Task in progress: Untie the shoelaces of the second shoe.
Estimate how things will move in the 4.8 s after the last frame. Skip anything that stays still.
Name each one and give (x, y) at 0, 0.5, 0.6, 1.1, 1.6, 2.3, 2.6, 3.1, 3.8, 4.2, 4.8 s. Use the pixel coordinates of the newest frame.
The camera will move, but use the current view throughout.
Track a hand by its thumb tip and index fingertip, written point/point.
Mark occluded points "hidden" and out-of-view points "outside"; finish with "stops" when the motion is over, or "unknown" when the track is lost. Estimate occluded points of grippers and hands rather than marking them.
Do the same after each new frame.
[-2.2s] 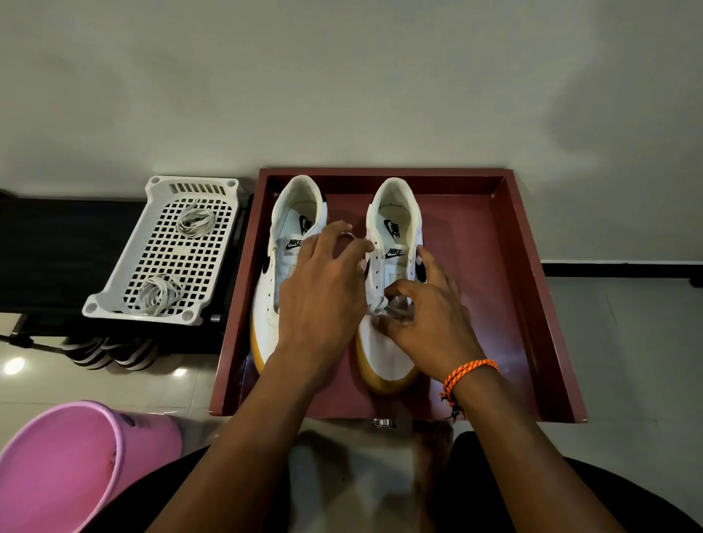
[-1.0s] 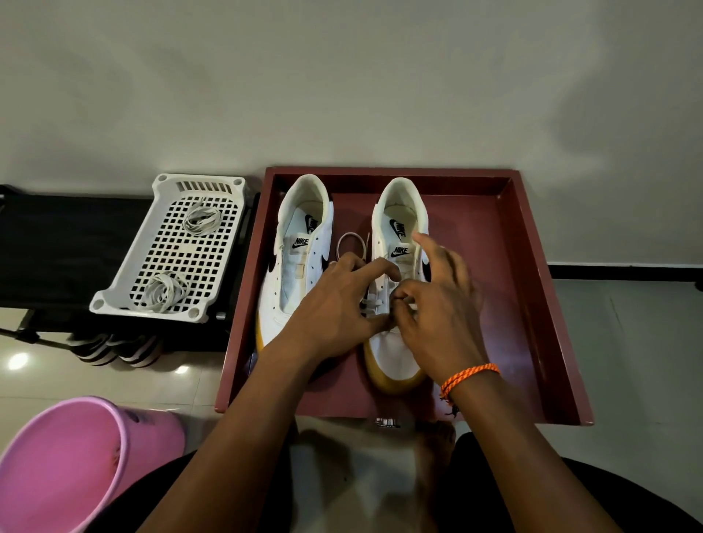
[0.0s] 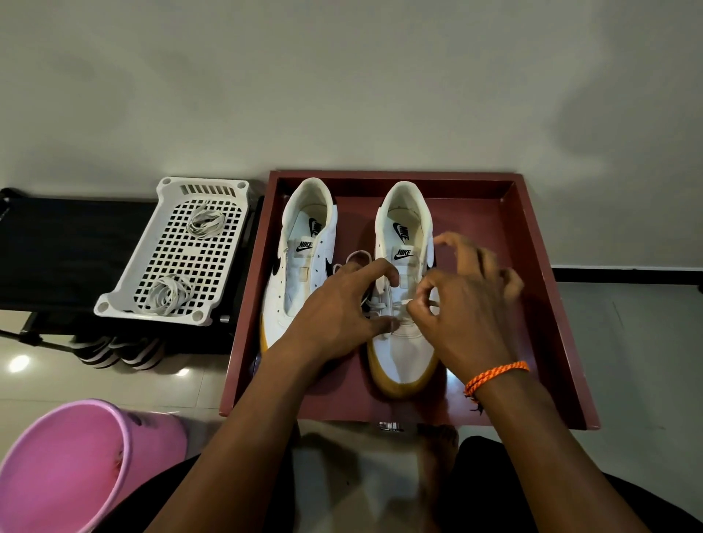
white shoelace: (400, 304) (403, 304) (401, 303) (404, 299) (405, 299) (391, 304) (408, 296) (409, 296) (398, 300) (411, 296) (417, 293)
right hand: (419, 299)/(419, 300) (415, 300)/(427, 303) (411, 301)/(420, 298) (415, 296)/(416, 293) (421, 291)/(421, 293) (396, 308)/(393, 308) (419, 291)/(421, 291) (420, 293)/(420, 293) (408, 298)/(403, 292) (422, 292)/(425, 291) (418, 298)/(417, 292)

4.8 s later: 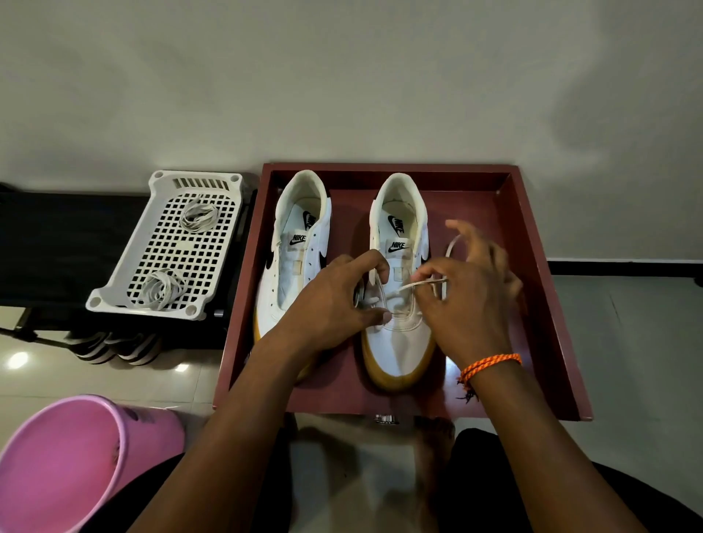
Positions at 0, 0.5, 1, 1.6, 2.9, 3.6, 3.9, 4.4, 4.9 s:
white shoelace: (411, 286) (408, 287) (408, 291) (427, 313) (395, 301) (407, 292) (407, 303) (408, 294) (405, 284)
left hand: (396, 317)/(387, 278) (395, 317)/(386, 279) (396, 317)/(387, 279) (394, 316)/(383, 278) (392, 289)/(391, 311) (407, 282)/(403, 278) (404, 312)/(403, 297) (402, 291)/(407, 278) (402, 272)/(402, 271)
right hand: (412, 291)/(411, 285) (415, 286)/(417, 283) (416, 281)/(423, 284) (445, 269)/(448, 283) (398, 324)/(409, 261) (400, 323)/(407, 262) (401, 322)/(406, 264) (404, 323)/(414, 276) (402, 325)/(413, 276)

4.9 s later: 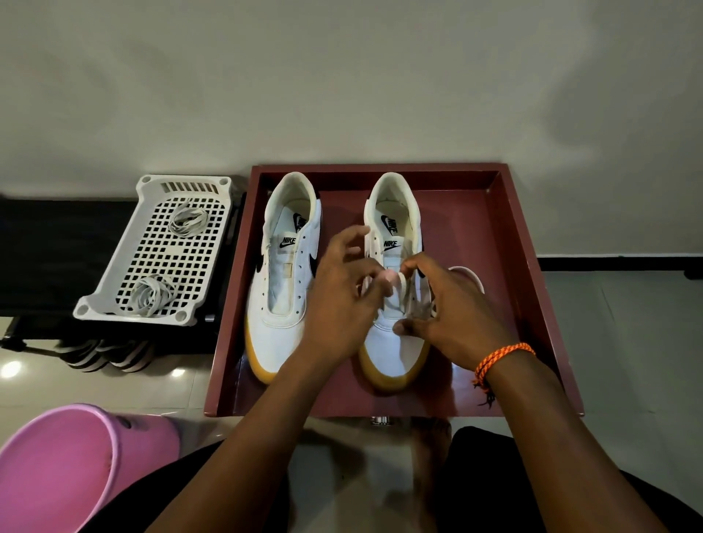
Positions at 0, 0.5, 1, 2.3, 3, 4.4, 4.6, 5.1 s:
white shoelace: (395, 285) (373, 301) (395, 299) (379, 287) (385, 294) (388, 295) (386, 297) (382, 293)
left hand: (392, 273)/(392, 271) (366, 251)/(361, 259) (393, 303)/(391, 303) (368, 267)/(372, 269) (372, 279)/(386, 271) (394, 288)/(391, 290) (383, 281)/(391, 276) (364, 269)/(375, 266)
right hand: (394, 326)/(403, 276) (394, 325)/(407, 284) (380, 325)/(399, 287) (384, 327)/(406, 292) stops

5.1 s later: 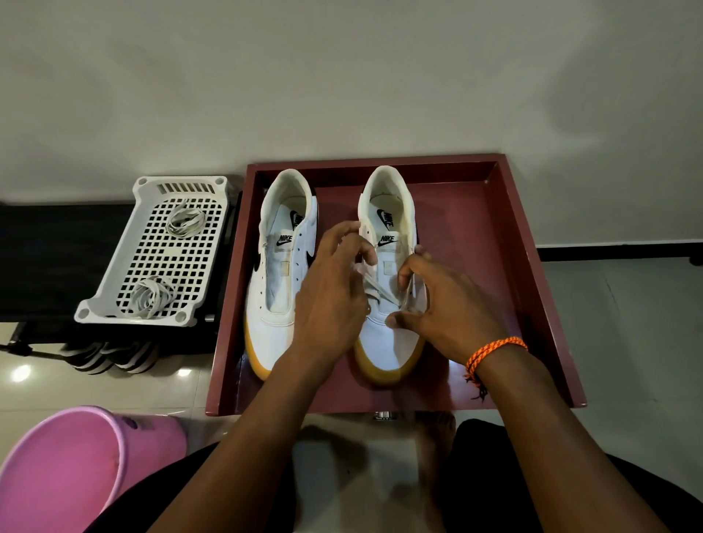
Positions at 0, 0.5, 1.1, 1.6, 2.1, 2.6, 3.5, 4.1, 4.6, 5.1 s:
white shoelace: (380, 289) (377, 283) (380, 287) (376, 278) (368, 302) (370, 306) (416, 271) (458, 261) (443, 290) (473, 280)
left hand: (361, 266)/(373, 262) (367, 267)/(370, 270) (364, 270)/(378, 269) (363, 248)/(365, 257) (344, 258)/(354, 270) (341, 269)/(367, 233) (375, 297)/(381, 275) (364, 296)/(388, 260) (345, 248)/(362, 262) (368, 267)/(369, 273)
right hand: (384, 323)/(406, 289) (383, 322)/(405, 288) (384, 322)/(405, 288) (382, 322)/(406, 286) (386, 323)/(406, 288) (375, 310)/(386, 291) (462, 243)/(460, 248) (561, 198)/(543, 226) (464, 213)/(465, 201) (500, 203)/(481, 216)

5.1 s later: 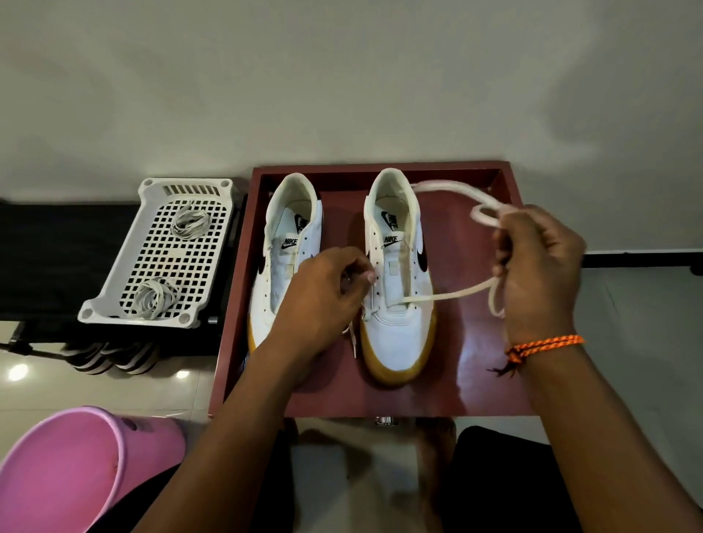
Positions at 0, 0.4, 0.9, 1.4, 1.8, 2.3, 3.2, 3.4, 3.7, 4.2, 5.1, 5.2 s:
white shoelace: (478, 286) (415, 305) (371, 286) (387, 309) (376, 296) (376, 309) (386, 303) (387, 305) (407, 288) (402, 291) (396, 296) (408, 286)
left hand: (372, 272)/(374, 277) (368, 317)/(361, 317) (370, 269)/(364, 280) (392, 305)/(361, 317) (374, 294)/(366, 291) (339, 286)/(371, 257) (395, 329)/(389, 274) (394, 331)/(388, 274) (393, 332)/(384, 277) stops
right hand: (506, 210)/(487, 222) (445, 284)/(449, 300) (396, 304)/(393, 302) (392, 303)/(397, 305) (398, 303)/(399, 305) (395, 304)/(397, 306) (402, 297)/(393, 294) (402, 297)/(397, 300) (434, 267)/(426, 271) (401, 297)/(402, 294) (409, 293)/(404, 299) (432, 274)/(421, 283)

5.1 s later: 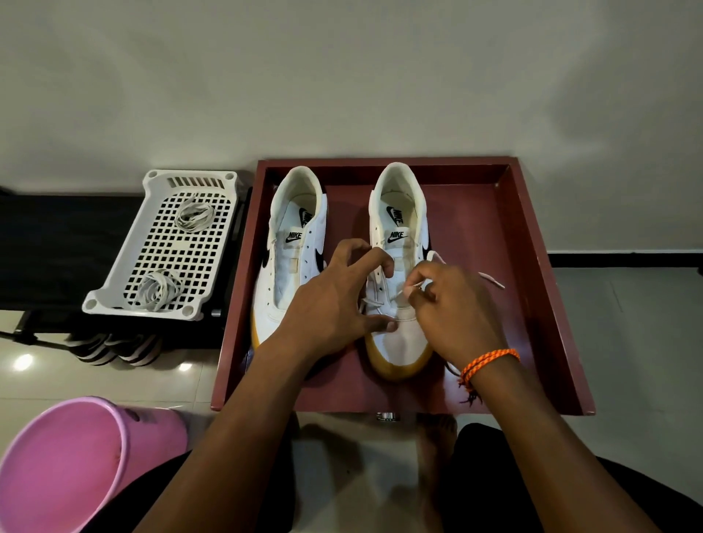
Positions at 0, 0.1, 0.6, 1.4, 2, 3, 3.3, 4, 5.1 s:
white shoelace: (402, 291) (414, 281) (400, 289) (411, 289) (415, 287) (395, 289) (398, 289) (404, 287) (407, 285)
right hand: (414, 289)/(410, 294) (439, 270)/(427, 279) (405, 286)/(404, 292) (432, 269)/(418, 267) (429, 266)/(417, 273) (410, 280)/(400, 280) (401, 293)/(399, 300) (406, 290)/(397, 297) (389, 290)/(393, 284)

